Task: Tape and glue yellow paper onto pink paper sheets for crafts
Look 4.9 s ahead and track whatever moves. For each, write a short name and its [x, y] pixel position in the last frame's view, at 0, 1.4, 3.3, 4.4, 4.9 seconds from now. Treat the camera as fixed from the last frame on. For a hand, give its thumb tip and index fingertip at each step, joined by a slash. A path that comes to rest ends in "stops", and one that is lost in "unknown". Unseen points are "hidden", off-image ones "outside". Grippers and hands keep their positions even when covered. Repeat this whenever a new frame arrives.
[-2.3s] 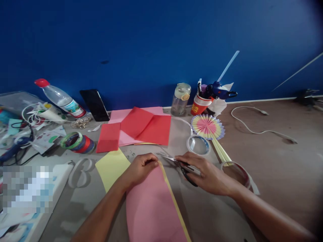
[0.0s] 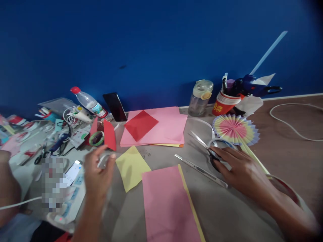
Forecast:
small red paper rectangle: [110, 134] [146, 136] [162, 134] [118, 92] [132, 109]
larger red paper piece: [94, 130] [94, 130] [99, 128] [149, 119] [135, 128]
left hand: [101, 148]/[88, 140] [158, 160]/[159, 150] [158, 159]/[160, 153] [134, 129]/[132, 115] unknown
right hand: [215, 159]/[209, 148] [206, 144]/[199, 139] [107, 123]/[110, 119] [157, 115]/[159, 114] [124, 116]/[125, 106]

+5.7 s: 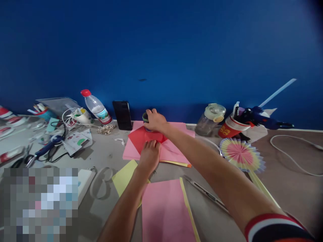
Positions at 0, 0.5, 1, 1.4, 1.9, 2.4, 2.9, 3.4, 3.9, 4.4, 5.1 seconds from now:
pink sheet with yellow edge strip: [167, 212] [167, 212] [174, 232] [169, 233] outside outside outside outside outside outside [190, 236]
left hand: [156, 147]/[159, 145] [153, 155]/[157, 153] [162, 221]/[170, 213] [177, 183]/[179, 177] [184, 185]/[186, 192] [186, 188]/[186, 194] [184, 194]/[186, 196] [180, 191]/[185, 199] [178, 186]/[182, 192] [167, 181]/[166, 177] [160, 199]/[155, 188]
right hand: [144, 124]/[146, 112] [150, 115]/[158, 100] [208, 215]/[196, 200] [210, 223]/[197, 204] [188, 191]/[188, 199] [194, 202]/[188, 198] [192, 199]/[193, 207] [190, 198]/[194, 210] [191, 194]/[187, 201] [190, 191]/[186, 193] [199, 196]/[188, 185]

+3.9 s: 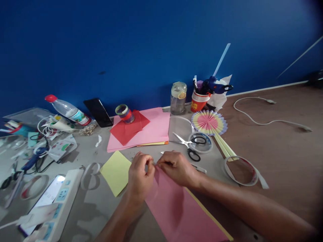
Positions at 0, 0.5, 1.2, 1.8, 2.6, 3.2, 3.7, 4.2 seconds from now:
pink sheet with yellow edge strip: [179, 207] [180, 204] [168, 196] [171, 201] [170, 200] [173, 202] [166, 202] [167, 195]
left hand: [148, 160]/[152, 164] [140, 159]/[141, 156] [140, 176]/[137, 169] [158, 193]/[158, 176] [154, 194]/[153, 175] [156, 201]/[153, 178] [147, 202]/[145, 181] [166, 215]/[163, 189]
right hand: [162, 164]/[158, 170] [158, 162]/[158, 164] [164, 162]/[158, 157] [167, 198]/[159, 180] [172, 195]/[162, 182] [183, 195]/[171, 186] [184, 205]/[174, 191] [210, 155]/[203, 150]

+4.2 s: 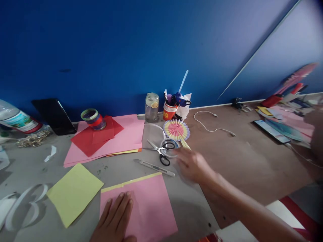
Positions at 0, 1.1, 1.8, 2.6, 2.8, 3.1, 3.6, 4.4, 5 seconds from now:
pink sheet with yellow edge strip: [139, 208] [140, 209] [141, 212] [139, 219] [134, 231] [136, 237] [139, 222] [140, 233] [142, 234]
pleated paper fan: [176, 130] [187, 122] [182, 134] stops
left hand: [136, 232]/[134, 202] [137, 228]/[137, 201] [121, 204]/[128, 191] [116, 192]/[123, 186] [116, 198]/[123, 191] [120, 208]/[125, 200] [122, 199]/[122, 191] [124, 196]/[122, 185] [128, 199]/[127, 191]
right hand: [177, 159]/[172, 155] [202, 143]/[198, 136] [169, 170]/[164, 169] [131, 186]/[129, 192] [134, 192]/[130, 200] [136, 198]/[132, 205] [129, 189]/[121, 187] [127, 198]/[128, 202] [128, 194]/[129, 203]

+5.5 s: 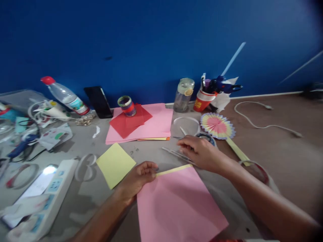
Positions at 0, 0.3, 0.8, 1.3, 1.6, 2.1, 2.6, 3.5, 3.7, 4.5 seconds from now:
black-handled scissors: [185, 136] [185, 136] [187, 141] [188, 141] [165, 156] [154, 173] [160, 165] [157, 165] stops
pink sheet with yellow edge strip: [178, 205] [174, 202] [175, 202] [171, 201] [172, 202] [173, 204] [171, 203] [171, 204] [171, 205] [169, 203]
left hand: [158, 175]/[156, 168] [159, 173]/[159, 167] [157, 170]/[157, 164] [158, 172]/[157, 164] [159, 169]/[158, 164] [158, 171]/[157, 165] [157, 170]/[158, 164] [158, 169]/[158, 165] stops
right hand: [181, 150]/[176, 149] [199, 149]/[195, 147] [198, 151]/[192, 137] [206, 145]/[196, 138] [212, 158]/[192, 153] [188, 174]/[175, 171] [192, 170]/[180, 165] [193, 168]/[183, 167] [192, 167]/[182, 167] [193, 166]/[182, 163]

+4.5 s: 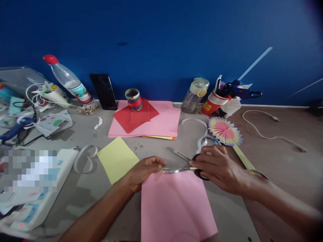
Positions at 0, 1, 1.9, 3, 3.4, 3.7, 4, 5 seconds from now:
pink sheet with yellow edge strip: [176, 205] [177, 206] [177, 205] [184, 207] stops

